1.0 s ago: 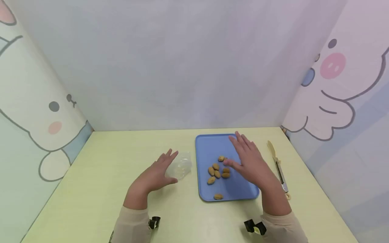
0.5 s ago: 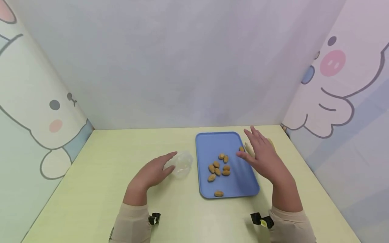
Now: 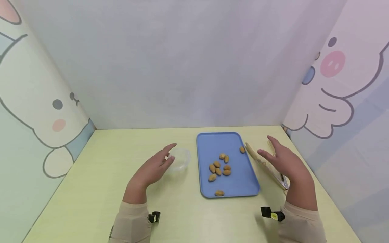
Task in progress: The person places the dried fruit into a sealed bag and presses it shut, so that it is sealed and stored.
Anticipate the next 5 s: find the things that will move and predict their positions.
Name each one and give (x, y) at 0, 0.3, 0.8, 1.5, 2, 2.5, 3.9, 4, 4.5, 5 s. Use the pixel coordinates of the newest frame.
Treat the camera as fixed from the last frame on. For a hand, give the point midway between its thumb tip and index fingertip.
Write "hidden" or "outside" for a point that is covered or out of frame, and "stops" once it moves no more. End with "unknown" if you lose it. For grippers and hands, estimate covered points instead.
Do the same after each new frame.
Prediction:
small clear plastic container: (179, 160) (178, 160) (182, 160) (183, 155) (176, 151) (178, 154) stops
cream-tipped metal tongs: (269, 167) (269, 167) (270, 164) (271, 159) (269, 153) (261, 150) (251, 142) (251, 143) (254, 151) (251, 159)
left hand: (174, 153) (175, 154) (178, 157) (179, 158) (174, 152) (178, 157) (180, 158) stops
right hand: (266, 144) (274, 154) (275, 161) (279, 164) (277, 155) (268, 151) (255, 147) (256, 148) (259, 160) (256, 166)

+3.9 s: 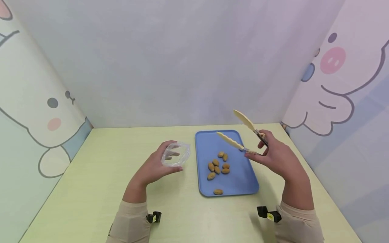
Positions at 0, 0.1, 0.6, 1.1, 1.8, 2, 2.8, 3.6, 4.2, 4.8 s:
cream-tipped metal tongs: (250, 140) (250, 142) (253, 150) (250, 158) (247, 161) (247, 158) (246, 164) (246, 162) (244, 156) (243, 154)
brown almond: (226, 157) (226, 157) (226, 157) (226, 157) (226, 157) (226, 157) (226, 157) (227, 156) (225, 147) (233, 164)
brown almond: (226, 171) (226, 171) (226, 171) (226, 171) (226, 171) (226, 171) (216, 180) stops
right hand: (254, 145) (255, 147) (258, 159) (255, 164) (252, 164) (253, 163) (251, 168) (252, 167) (251, 162) (248, 161)

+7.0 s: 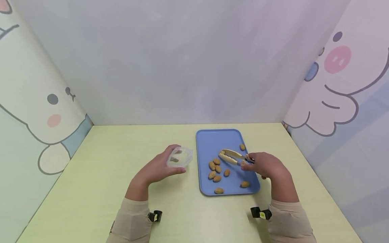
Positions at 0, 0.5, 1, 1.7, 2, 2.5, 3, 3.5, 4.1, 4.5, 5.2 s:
cream-tipped metal tongs: (241, 161) (240, 155) (238, 151) (233, 153) (230, 153) (217, 160) (227, 155) (233, 151) (238, 153) (242, 156) (240, 162)
brown almond: (222, 153) (220, 146) (215, 141) (206, 142) (203, 143) (188, 153) (185, 162) hidden hidden hidden hidden
right hand: (247, 166) (246, 163) (246, 162) (241, 164) (238, 165) (223, 170) (234, 166) (241, 165) (245, 164) (248, 163) (244, 168)

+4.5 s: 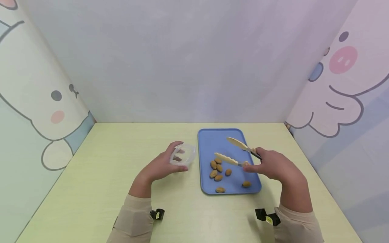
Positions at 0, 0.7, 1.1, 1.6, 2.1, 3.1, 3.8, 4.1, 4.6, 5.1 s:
cream-tipped metal tongs: (244, 156) (241, 162) (239, 164) (238, 165) (237, 165) (238, 165) (239, 159) (237, 158) stops
brown almond: (218, 161) (218, 161) (218, 161) (218, 160) (218, 160) (218, 160) (218, 152) (216, 149) (214, 149) (213, 147)
right hand: (250, 163) (246, 168) (244, 168) (244, 172) (244, 174) (244, 168) (243, 165) stops

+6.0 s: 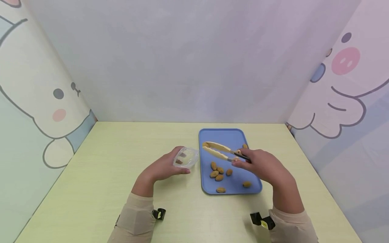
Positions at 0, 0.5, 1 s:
cream-tipped metal tongs: (231, 155) (226, 156) (220, 159)
brown almond: (206, 145) (200, 146) (193, 151)
right hand: (239, 166) (234, 168) (227, 170)

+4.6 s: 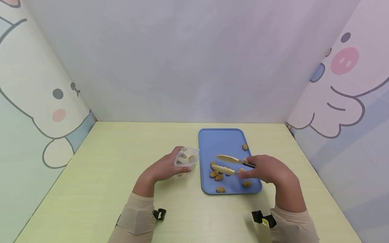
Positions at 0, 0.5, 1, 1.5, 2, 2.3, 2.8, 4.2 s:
cream-tipped metal tongs: (239, 167) (241, 167) (241, 170) (242, 171) (241, 171) (241, 171) (241, 171) (239, 158)
brown almond: (220, 170) (221, 169) (221, 168) (221, 168) (221, 168) (221, 168) (221, 168) (218, 149)
right hand: (244, 171) (246, 174) (247, 178) (249, 181) (249, 181) (248, 181) (249, 181) (244, 163)

